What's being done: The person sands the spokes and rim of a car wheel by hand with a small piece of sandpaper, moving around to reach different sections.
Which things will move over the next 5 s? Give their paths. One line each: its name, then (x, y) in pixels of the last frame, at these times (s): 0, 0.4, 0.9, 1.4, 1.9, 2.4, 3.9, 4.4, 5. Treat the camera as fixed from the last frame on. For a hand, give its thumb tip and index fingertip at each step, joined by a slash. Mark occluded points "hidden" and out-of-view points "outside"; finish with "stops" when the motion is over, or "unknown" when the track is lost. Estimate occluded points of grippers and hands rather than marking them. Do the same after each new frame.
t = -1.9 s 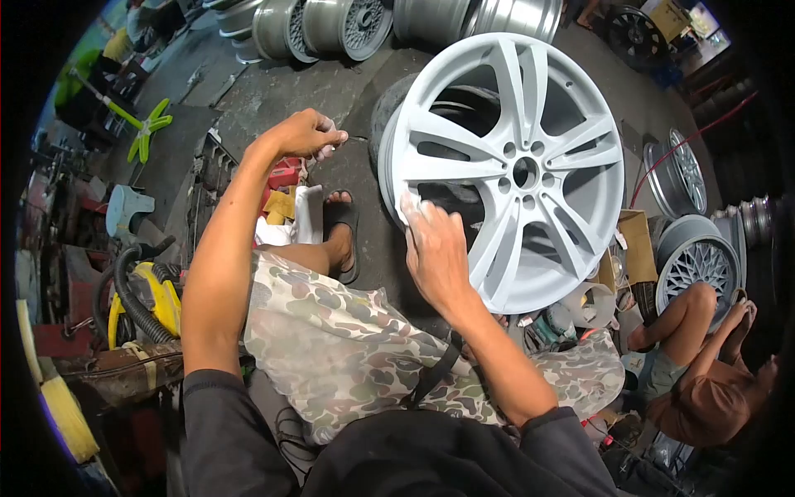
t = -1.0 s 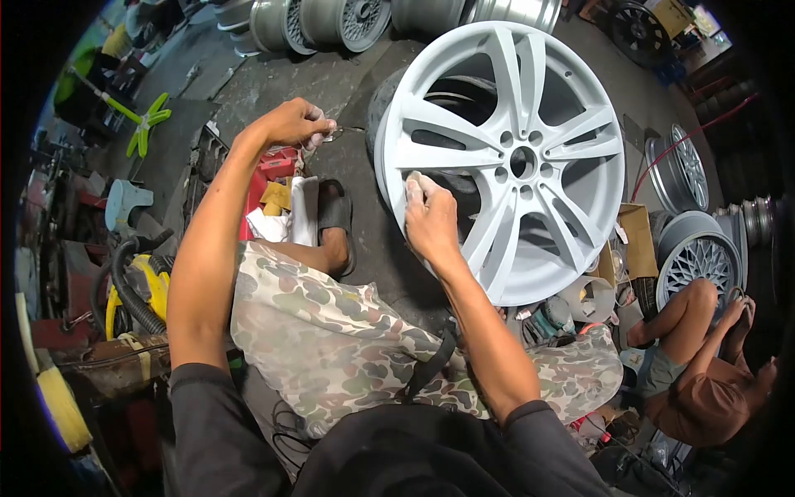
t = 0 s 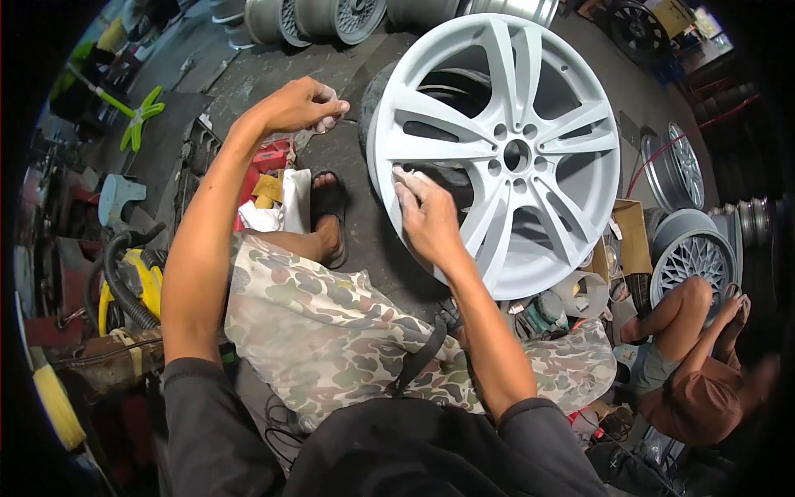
small folded piece of sandpaper: (402, 175) (403, 176) (415, 199) (403, 176) (400, 177) (405, 181) (477, 189) (495, 207) (419, 155)
left hand: (347, 107)/(331, 122) (342, 111)/(326, 126) (337, 108)/(320, 126) (338, 118)/(322, 132) (338, 120)/(319, 137) (377, 159)/(363, 156) (392, 235)/(408, 214) (431, 137)/(450, 117) (404, 87)/(385, 76)
right hand: (404, 190)/(398, 173) (409, 200)/(400, 174) (418, 216)/(410, 202) (405, 185)/(397, 173) (402, 190)/(400, 180) (411, 188)/(406, 180) (489, 198)/(488, 192) (490, 194)/(501, 191) (418, 166)/(430, 154)

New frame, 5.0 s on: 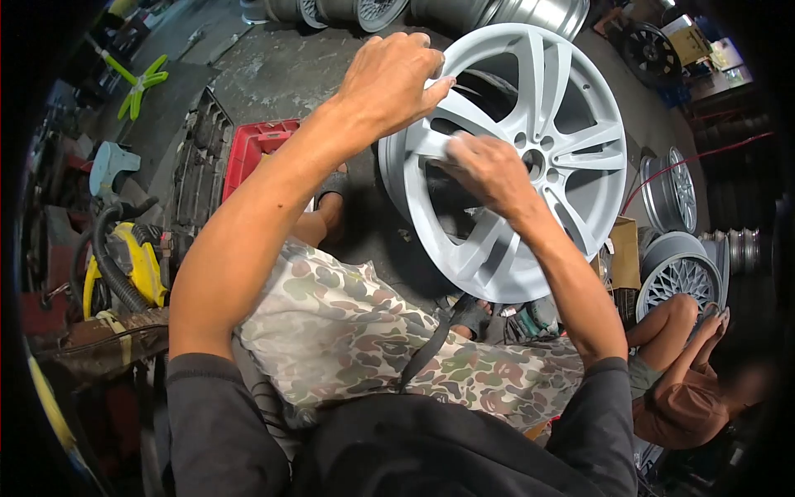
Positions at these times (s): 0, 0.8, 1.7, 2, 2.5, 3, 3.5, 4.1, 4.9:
small folded piece of sandpaper: (447, 154) (445, 160) (430, 150) (526, 184) (506, 163) (490, 169) (471, 177) (456, 207) (430, 167)
left hand: (446, 85)/(427, 70) (424, 95)/(400, 90) (418, 98)/(395, 92) (408, 105)/(386, 99) (434, 153)/(433, 148) (447, 126)/(455, 116) (421, 83)/(420, 74) (399, 195)/(415, 167) (372, 107)/(389, 107)
right hand: (444, 165)/(460, 155) (452, 169)/(462, 157) (439, 161)/(442, 150) (511, 181)/(532, 191) (503, 167)/(523, 167) (480, 165)/(508, 164) (461, 174)/(474, 180) (442, 207)/(448, 200) (428, 169)/(424, 174)

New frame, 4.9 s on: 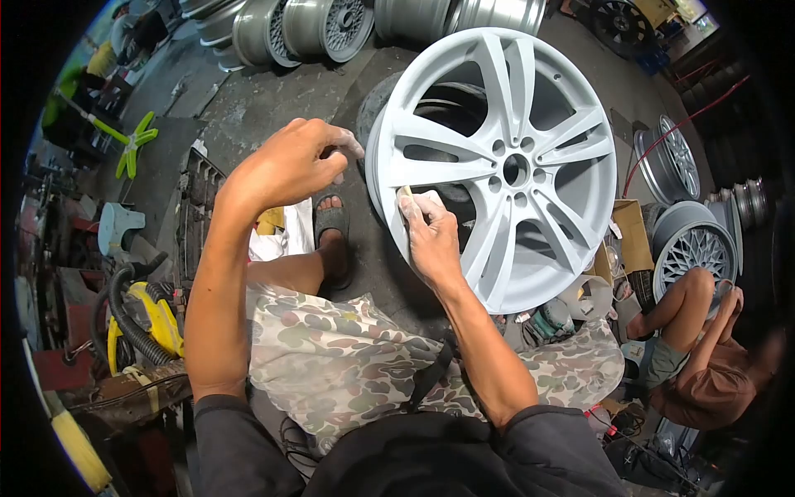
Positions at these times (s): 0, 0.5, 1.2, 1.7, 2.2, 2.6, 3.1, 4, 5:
small folded piece of sandpaper: (406, 195) (409, 197) (412, 216) (407, 205) (412, 208) (406, 196) (381, 228) (404, 187) (395, 179)
left hand: (332, 154)/(351, 148) (342, 168)/(358, 161) (342, 169)/(354, 164) (352, 169)/(367, 164) (354, 164)/(373, 159) (359, 163)/(373, 157) (343, 155)/(362, 151) (333, 159)/(352, 154) (321, 149)/(343, 146)
right hand: (403, 198)/(402, 202) (410, 202)/(412, 190) (417, 225)/(409, 212) (414, 216)/(407, 204) (422, 218)/(413, 211) (408, 201)/(403, 192) (400, 243)/(388, 225) (414, 205)/(399, 184) (400, 204)/(393, 180)

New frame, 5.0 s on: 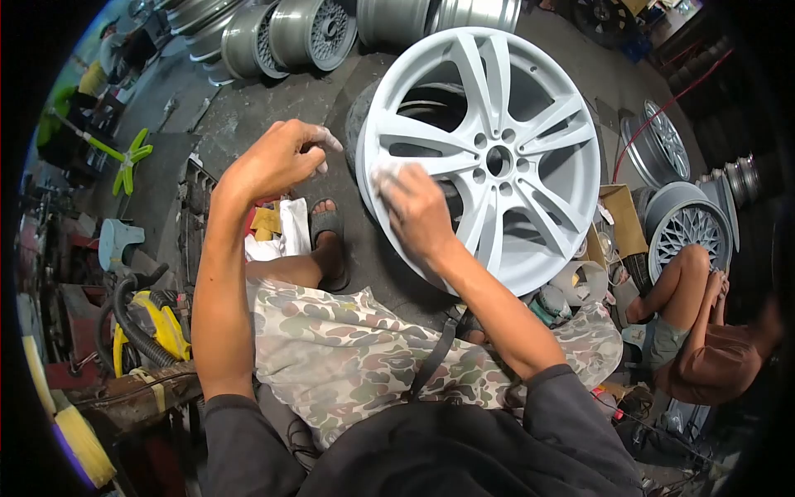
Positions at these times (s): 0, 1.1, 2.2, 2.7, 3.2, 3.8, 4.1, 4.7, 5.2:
small folded piece of sandpaper: (381, 174) (364, 161) (383, 170) (380, 178) (440, 171) (462, 168) (475, 158) (558, 199) (565, 197)
left hand: (312, 151)/(332, 147) (306, 156)/(324, 153) (327, 158)/(344, 149) (325, 157)/(346, 147) (325, 157)/(339, 152) (413, 192)/(412, 162) (413, 196)/(415, 166) (430, 191)/(431, 173) (380, 220)/(358, 225)
right hand: (388, 197)/(380, 175) (382, 188)/(364, 173) (391, 195)/(381, 174) (390, 200)/(373, 181) (444, 184)/(435, 166) (465, 183)/(459, 164) (474, 167)/(471, 160) (558, 205)/(555, 193) (565, 191)/(565, 192)

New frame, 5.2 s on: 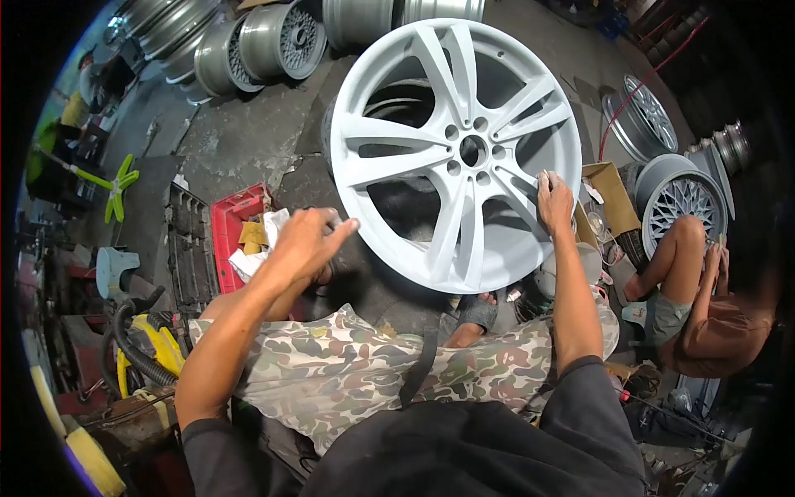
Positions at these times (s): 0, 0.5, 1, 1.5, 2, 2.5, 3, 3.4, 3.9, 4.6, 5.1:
small folded piece of sandpaper: (547, 180) (543, 174) (525, 209) (434, 198) (377, 219) (421, 178) (374, 200) (376, 206) (446, 167) (441, 166) (436, 177)
left hand: (353, 224)/(334, 231) (360, 188)/(344, 222) (353, 103)/(327, 125) (338, 139)/(305, 174) (318, 131)/(296, 166) (320, 131)/(297, 164) (316, 133)/(299, 165) (321, 138)/(301, 164) (317, 144)/(297, 172) stops
right hand: (545, 175)/(546, 176) (540, 170)/(542, 178) (522, 202)/(521, 211) (438, 215)/(428, 197) (394, 236)/(370, 221) (425, 186)/(416, 179) (381, 210)/(383, 209) (383, 225)/(382, 220) (449, 176)/(443, 168) (438, 167)/(441, 167) (435, 183)/(428, 177)

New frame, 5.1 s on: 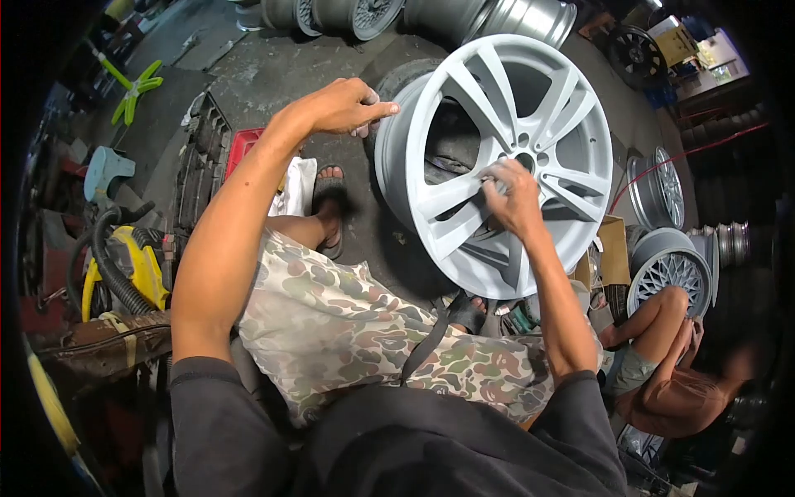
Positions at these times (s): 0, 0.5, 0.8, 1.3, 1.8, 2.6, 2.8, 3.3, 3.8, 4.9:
small folded piece of sandpaper: (492, 180) (430, 185) (427, 183) (472, 188) (503, 178) (502, 183) (462, 198) (509, 182) (479, 195) (425, 213)
right hand: (490, 185)/(484, 177) (440, 198)/(434, 190) (438, 195)/(432, 187) (471, 205)/(465, 189) (502, 191)/(497, 173) (499, 196)/(496, 178) (458, 212)/(454, 200) (504, 193)/(503, 180) (474, 210)/(474, 193) (426, 230)/(424, 202)

